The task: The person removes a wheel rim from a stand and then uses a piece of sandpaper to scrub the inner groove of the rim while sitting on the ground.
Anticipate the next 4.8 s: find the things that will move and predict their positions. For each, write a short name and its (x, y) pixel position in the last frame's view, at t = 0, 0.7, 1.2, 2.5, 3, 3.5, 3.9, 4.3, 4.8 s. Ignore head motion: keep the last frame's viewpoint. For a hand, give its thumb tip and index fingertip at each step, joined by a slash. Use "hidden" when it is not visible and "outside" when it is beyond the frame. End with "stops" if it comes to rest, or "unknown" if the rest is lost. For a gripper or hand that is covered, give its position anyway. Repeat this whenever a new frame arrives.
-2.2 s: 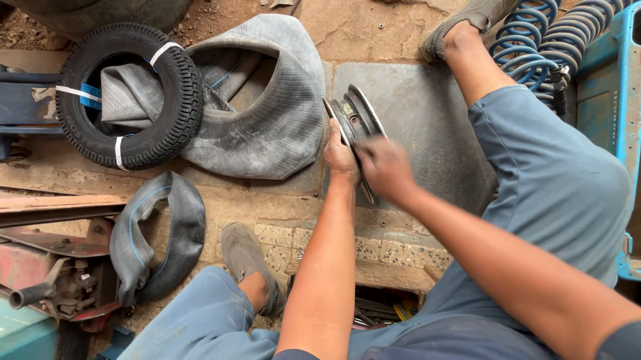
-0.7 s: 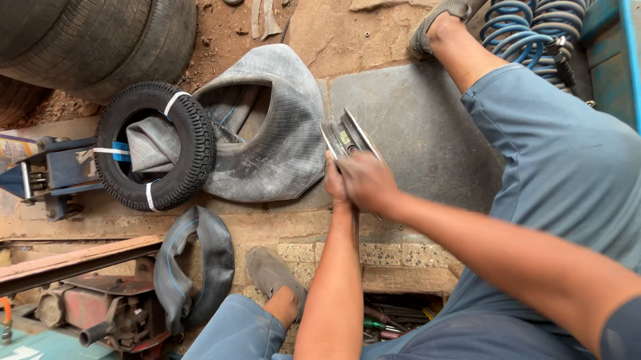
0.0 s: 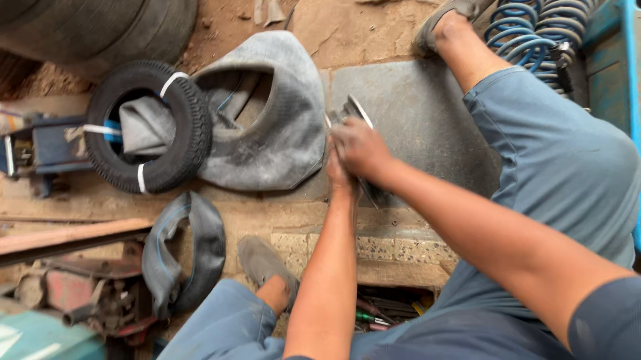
left hand: (331, 144)/(346, 136) (330, 140)/(350, 136) (331, 137)/(352, 140) (333, 137)/(356, 139) (336, 139)/(358, 142) (361, 155)/(360, 155) (371, 160)/(373, 163) (350, 160)/(359, 158) (348, 157)/(357, 153)
right hand: (341, 152)/(343, 152) (353, 166)/(346, 155) (352, 156)/(349, 153) (355, 144)/(358, 140) (353, 147)/(354, 143) (339, 108)/(334, 108) (337, 109)/(333, 107) (361, 173)/(355, 168) (352, 164)/(350, 158)

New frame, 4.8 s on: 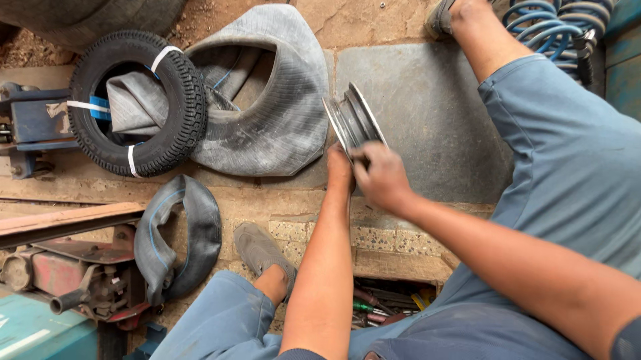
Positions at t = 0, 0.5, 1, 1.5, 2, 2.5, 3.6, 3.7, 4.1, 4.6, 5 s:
left hand: (347, 142)/(356, 138) (343, 139)/(355, 137) (348, 137)/(355, 137) (343, 131)/(346, 125) (338, 134)/(348, 130) (336, 134)/(348, 133) (335, 132)/(348, 132) (335, 132)/(349, 133) (351, 137)/(352, 133) (353, 136)/(350, 131) (343, 126)/(347, 123)
right hand: (351, 151)/(349, 144) (343, 128)/(342, 126) (337, 112)/(331, 94) (339, 125)/(335, 110) (343, 137)/(336, 129) (350, 153)/(342, 144) (344, 142)/(339, 137) (351, 150)/(344, 141) (354, 148)/(348, 142) (368, 160)/(361, 153) (347, 140)/(341, 134)

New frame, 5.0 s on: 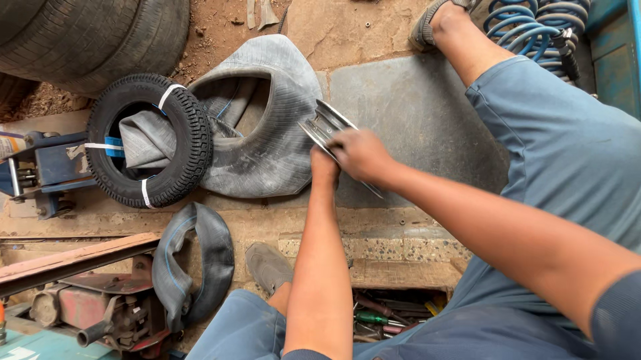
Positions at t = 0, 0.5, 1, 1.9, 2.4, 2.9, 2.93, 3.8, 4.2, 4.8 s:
small metal wheel rim: (346, 148) (345, 146) (359, 169) (352, 160) (359, 170) stops
left hand: (334, 138)/(338, 135) (347, 157)/(354, 156) (337, 151)/(348, 145) (338, 151)/(348, 145) (336, 159)/(345, 152) (344, 161)/(349, 154) (344, 162)/(349, 155) (346, 163)/(352, 156) stops
right hand: (336, 151)/(331, 146) (352, 163)/(351, 156) (332, 135)/(330, 134) (333, 153)/(332, 149) (325, 132)/(326, 130) (328, 133)/(327, 129) (328, 132)/(327, 129) (327, 144)/(325, 142) (328, 145)/(326, 146) (338, 163)/(335, 163)

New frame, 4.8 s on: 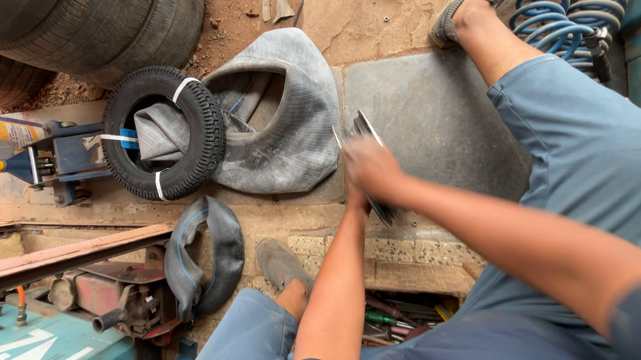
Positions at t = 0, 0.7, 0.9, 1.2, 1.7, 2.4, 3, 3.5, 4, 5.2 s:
reddish-brown piece of sandpaper: hidden hidden hidden hidden hidden (397, 163) (385, 150) (387, 151) stops
left hand: (359, 164)/(363, 156) (360, 167)/(370, 160) (360, 166)/(369, 159) (357, 167)/(372, 161) (355, 160)/(367, 155) (332, 146)/(335, 149) (383, 159)/(385, 144) (384, 161)/(385, 144) (383, 155)/(375, 138) (387, 147)/(387, 147)
right hand: (348, 162)/(345, 162) (351, 154)/(352, 150) (335, 122)/(337, 122) (354, 158)/(357, 155) (361, 169)/(360, 164) (399, 164)/(393, 152) (398, 151)/(395, 125) (399, 145)/(398, 131) (398, 143)/(391, 137) (399, 157)/(397, 150)

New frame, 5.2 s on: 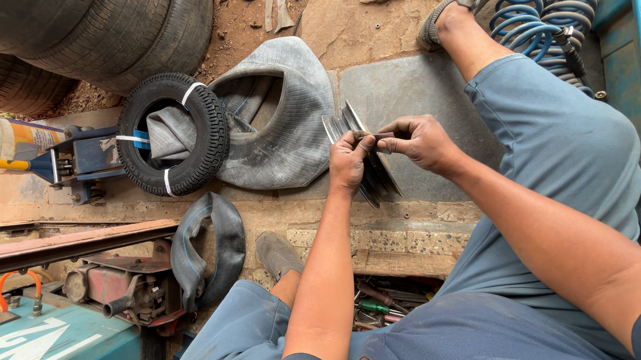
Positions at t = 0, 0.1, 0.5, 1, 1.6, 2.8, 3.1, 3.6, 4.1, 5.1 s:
small metal wheel rim: (363, 156) (363, 156) (363, 156) (363, 156) (356, 155) (355, 148) (354, 146) (353, 145) (359, 152) (361, 153)
reddish-brown piece of sandpaper: (375, 137) (374, 139) (372, 142) (389, 133) hidden hidden hidden hidden hidden hidden
left hand: (373, 136)/(373, 137) (371, 136)/(373, 138) (368, 139)/(371, 142) (315, 122)/(324, 133) (331, 138)/(345, 144) (189, 94)/(206, 99) (203, 109)/(217, 110) (252, 117)/(265, 124) (333, 151)/(350, 144) (322, 145)/(344, 139)
right hand: (382, 144)/(381, 139) (382, 145)/(378, 139) (379, 146)/(379, 142) (379, 133)/(381, 134) (356, 168)/(357, 165) (350, 168)/(353, 165) (350, 167)/(352, 163) (352, 165)/(353, 161) (333, 137)/(338, 135) (338, 144)/(342, 145)

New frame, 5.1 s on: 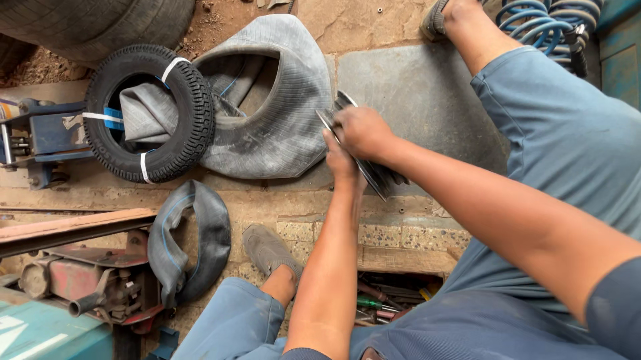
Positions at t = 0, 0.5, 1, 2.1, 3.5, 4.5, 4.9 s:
small metal wheel rim: (363, 147) (373, 168) (365, 160) (364, 166) (364, 162) (366, 167) (360, 161)
left hand: (321, 137)/(343, 131) (322, 134)/(341, 132) (317, 139)/(338, 132) (317, 146)/(344, 144) (314, 146)/(341, 147) (317, 152)/(344, 146) (314, 143)/(338, 139)
right hand: (340, 136)/(344, 138) (341, 142)/(347, 142) (356, 168)/(353, 165) (326, 151)/(336, 154) (344, 161)/(347, 160) (338, 163)/(343, 162) (375, 186)/(370, 179)

